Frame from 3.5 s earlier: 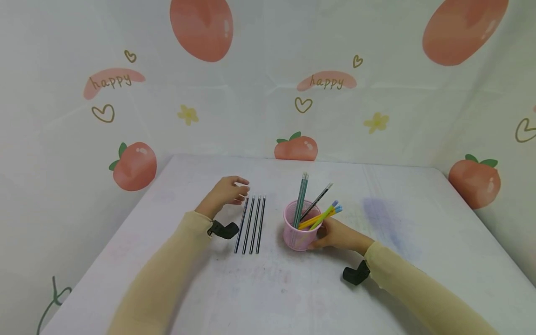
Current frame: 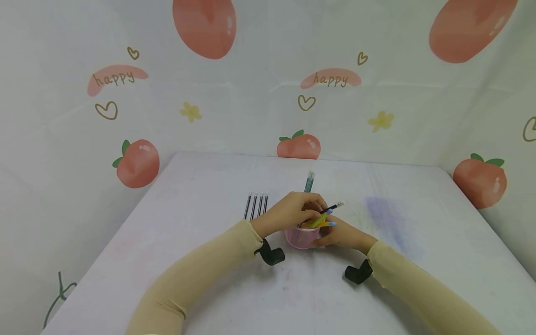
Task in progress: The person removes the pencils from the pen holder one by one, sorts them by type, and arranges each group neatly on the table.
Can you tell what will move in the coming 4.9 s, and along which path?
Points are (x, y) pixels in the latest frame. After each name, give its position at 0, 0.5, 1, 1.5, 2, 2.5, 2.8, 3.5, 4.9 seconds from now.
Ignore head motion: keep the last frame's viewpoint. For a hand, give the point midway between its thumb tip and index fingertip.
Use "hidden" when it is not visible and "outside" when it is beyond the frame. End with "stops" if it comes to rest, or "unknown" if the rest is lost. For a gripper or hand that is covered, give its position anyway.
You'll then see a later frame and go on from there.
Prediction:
black pencil: (321, 213) (303, 173) (266, 153) (249, 167) (239, 192) (237, 216) (237, 221) stops
left hand: (321, 214) (303, 170) (262, 139) (245, 145) (238, 173) (237, 198) (237, 204) (238, 206) (246, 189)

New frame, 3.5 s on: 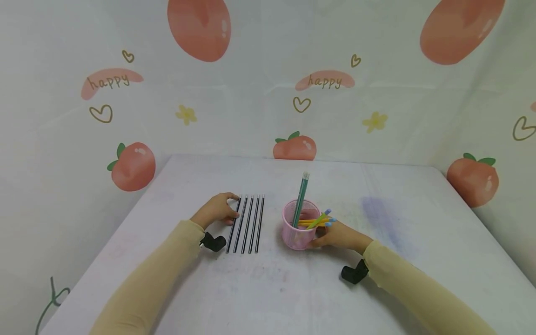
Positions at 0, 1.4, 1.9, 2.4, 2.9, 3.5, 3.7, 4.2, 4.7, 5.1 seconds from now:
teal green pencil: (298, 203) (298, 203) (298, 203) (298, 203) (298, 201) (293, 192) (286, 181) (252, 152) (237, 174) (232, 194)
left hand: (235, 208) (242, 191) (276, 182) (295, 191) (300, 198) (293, 185) (285, 171) (248, 137) (233, 153) (230, 175)

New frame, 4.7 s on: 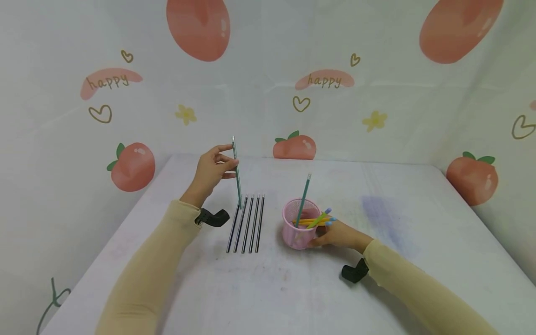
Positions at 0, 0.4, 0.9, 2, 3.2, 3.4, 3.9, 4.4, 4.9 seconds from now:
teal green pencil: (237, 173) (232, 194) (226, 217) (228, 223) (229, 222) (228, 216) stops
left hand: (233, 153) (229, 175) (226, 198) (228, 206) (228, 206) (228, 201) (252, 171) (289, 186) (302, 196)

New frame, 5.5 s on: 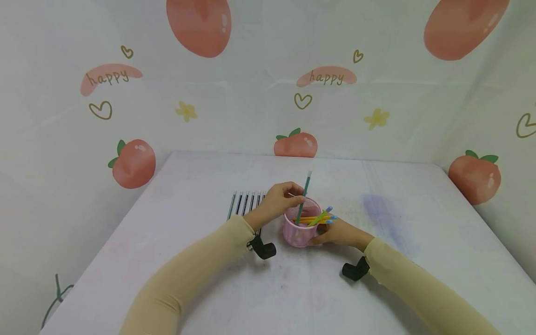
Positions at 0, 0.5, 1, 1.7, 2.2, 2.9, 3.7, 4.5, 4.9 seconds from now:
teal green pencil: (302, 200) (297, 190) (283, 172) (253, 170) (233, 191) (220, 214) (222, 221) stops
left hand: (303, 197) (296, 183) (278, 157) (248, 151) (232, 172) (221, 196) (223, 205) stops

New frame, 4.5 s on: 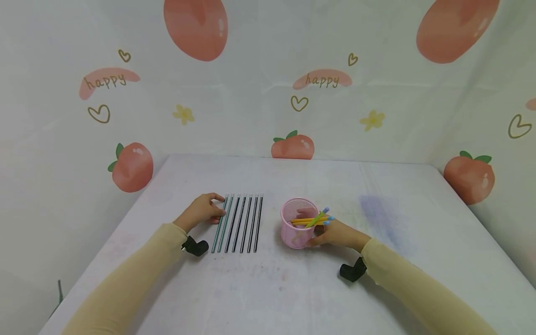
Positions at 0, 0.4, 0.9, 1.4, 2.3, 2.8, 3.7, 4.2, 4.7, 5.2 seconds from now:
left hand: (221, 208) (221, 208) (219, 201) (237, 187) (284, 228) (291, 232) stops
right hand: (298, 231) (298, 231) (298, 231) (297, 231) (297, 231) (298, 230) (299, 232) (311, 218) (326, 209) (322, 222)

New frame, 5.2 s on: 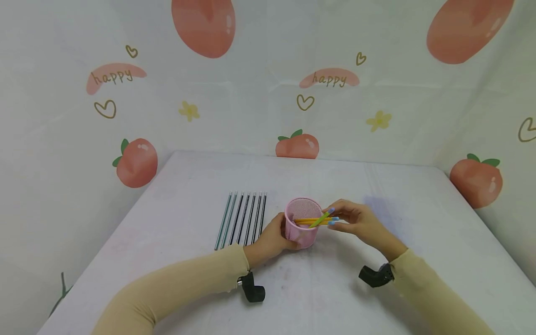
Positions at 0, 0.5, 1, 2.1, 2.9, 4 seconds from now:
yellow pencil with blue eraser: (315, 220) (316, 220) (320, 218) (344, 193) (334, 224) (332, 226)
right hand: (326, 222) (325, 223) (327, 214) (344, 169) (329, 200) (327, 204)

